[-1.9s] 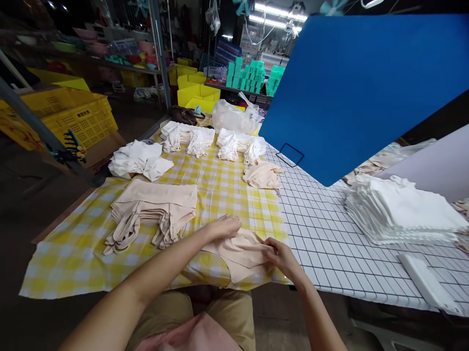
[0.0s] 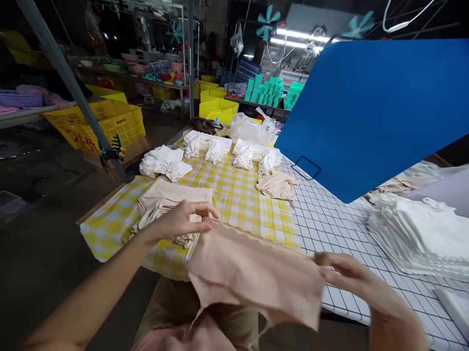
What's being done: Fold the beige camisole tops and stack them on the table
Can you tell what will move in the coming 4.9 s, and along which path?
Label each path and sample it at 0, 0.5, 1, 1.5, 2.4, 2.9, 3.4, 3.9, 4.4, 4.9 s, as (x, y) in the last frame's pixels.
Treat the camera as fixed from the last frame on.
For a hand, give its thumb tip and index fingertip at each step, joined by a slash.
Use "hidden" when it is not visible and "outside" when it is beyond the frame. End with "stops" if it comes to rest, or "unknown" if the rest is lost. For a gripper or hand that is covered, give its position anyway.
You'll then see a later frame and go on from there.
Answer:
beige camisole top: (255, 276) (248, 238) (247, 233) (246, 230) (248, 231) (247, 230) (246, 230) (245, 227) stops
left hand: (211, 229)/(218, 223) (221, 212)/(229, 209) (232, 234)/(235, 219) (260, 260)/(263, 239) (277, 271)/(280, 257) (278, 264)/(283, 261) (270, 260)/(267, 265) (263, 248)/(258, 254) (260, 239)/(260, 243) (260, 238)/(260, 239)

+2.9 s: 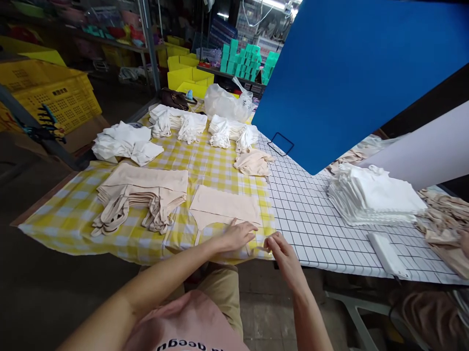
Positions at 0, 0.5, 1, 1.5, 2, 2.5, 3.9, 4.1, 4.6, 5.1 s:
left hand: (255, 235)/(259, 232) (247, 233)/(245, 237) (241, 223)/(237, 228) (239, 215)/(239, 218) (239, 214)/(239, 215) (240, 213)/(240, 214) (201, 229)/(209, 216) (202, 230)/(209, 216) (200, 226)/(209, 215) (216, 228)/(216, 233)
right hand: (270, 237)/(267, 249) (248, 233)/(248, 233) (245, 224)/(242, 226) (246, 213)/(246, 218) (242, 208)/(241, 212) (243, 211)/(241, 215) (189, 269)/(186, 279) (206, 274)/(204, 262) (229, 234)/(224, 232) (212, 230)/(215, 242)

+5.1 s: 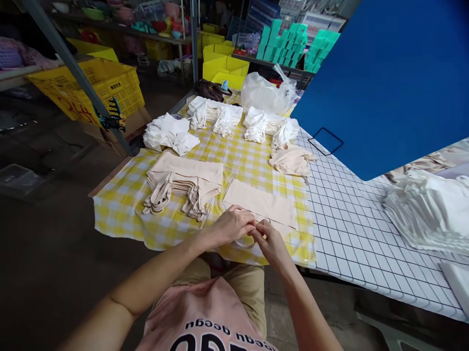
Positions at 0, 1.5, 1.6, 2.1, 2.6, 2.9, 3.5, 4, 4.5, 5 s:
beige camisole top: (259, 207) (262, 205) (262, 205) (262, 204) (262, 203) (261, 203) (261, 205) (262, 206) (258, 207) (286, 174)
left hand: (254, 225)/(253, 230) (247, 204)/(247, 204) (248, 203)/(246, 204) (249, 203)/(246, 203) (248, 203)/(245, 202) (248, 202)/(246, 203) (235, 203)/(244, 206) (238, 196)/(244, 196) (236, 189)/(236, 184) (241, 160)/(247, 158)
right hand: (250, 227)/(251, 238) (252, 200)/(251, 204) (251, 199)/(250, 202) (251, 200)/(248, 203) (250, 198)/(246, 202) (250, 199)/(247, 205) (244, 227)/(246, 225) (242, 253)/(242, 241) (287, 207)/(294, 209) (319, 190)/(317, 188)

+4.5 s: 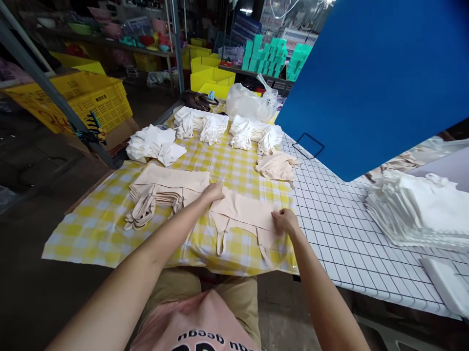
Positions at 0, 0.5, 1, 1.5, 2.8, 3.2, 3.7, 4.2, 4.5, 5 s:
beige camisole top: (245, 214) (267, 181) (242, 233) (242, 233) (241, 220) (241, 219) (243, 200) (243, 189) (237, 177) (158, 184)
left hand: (224, 198)/(224, 193) (224, 169)/(230, 167) (200, 239)/(211, 239) (198, 237)/(211, 237) (213, 201)/(213, 206) (214, 198)/(213, 204) (211, 185)/(209, 192) (206, 173)/(207, 177) (188, 158)/(191, 159) (88, 158)/(101, 152)
right hand: (274, 212)/(280, 214) (298, 196)/(298, 194) (282, 260)/(274, 256) (280, 260)/(272, 254) (272, 214)/(277, 225) (274, 212)/(276, 221) (283, 200)/(282, 204) (289, 187)/(287, 192) (286, 173)/(285, 182) (214, 178)/(223, 193)

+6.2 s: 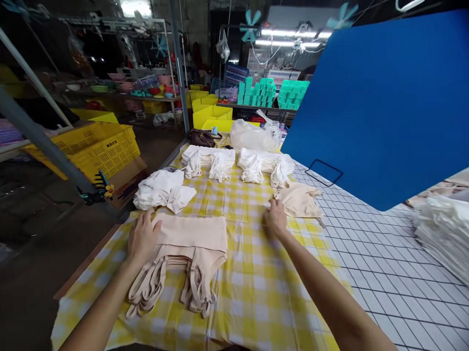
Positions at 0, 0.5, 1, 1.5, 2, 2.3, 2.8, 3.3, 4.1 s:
beige camisole top: (297, 200) (296, 203) (281, 293) (296, 314) (281, 294) (280, 296) (295, 333) (296, 344) outside
left hand: (160, 221)/(157, 213) (231, 247)/(234, 237) (257, 284)/(260, 265) (266, 263)/(260, 264) (245, 259)/(251, 255) (245, 263)/(251, 261) (274, 269)/(272, 287) unknown
right hand: (266, 210)/(267, 203) (288, 218)/(287, 222) (284, 319)/(294, 327) (322, 323)/(327, 342) (302, 339)/outside (298, 334)/(295, 336) (289, 268)/(278, 264) (294, 306)/(288, 310) (302, 334)/(296, 330)

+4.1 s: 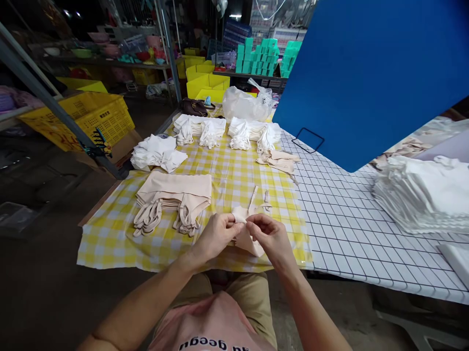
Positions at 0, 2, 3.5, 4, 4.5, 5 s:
beige camisole top: (248, 234) (217, 253) (283, 217) (358, 302) (254, 232) (252, 214)
left hand: (246, 226)/(247, 231) (195, 226)/(186, 224) (229, 220)/(230, 225) (194, 244)/(186, 240) (222, 209)/(216, 212) (220, 194)/(228, 183)

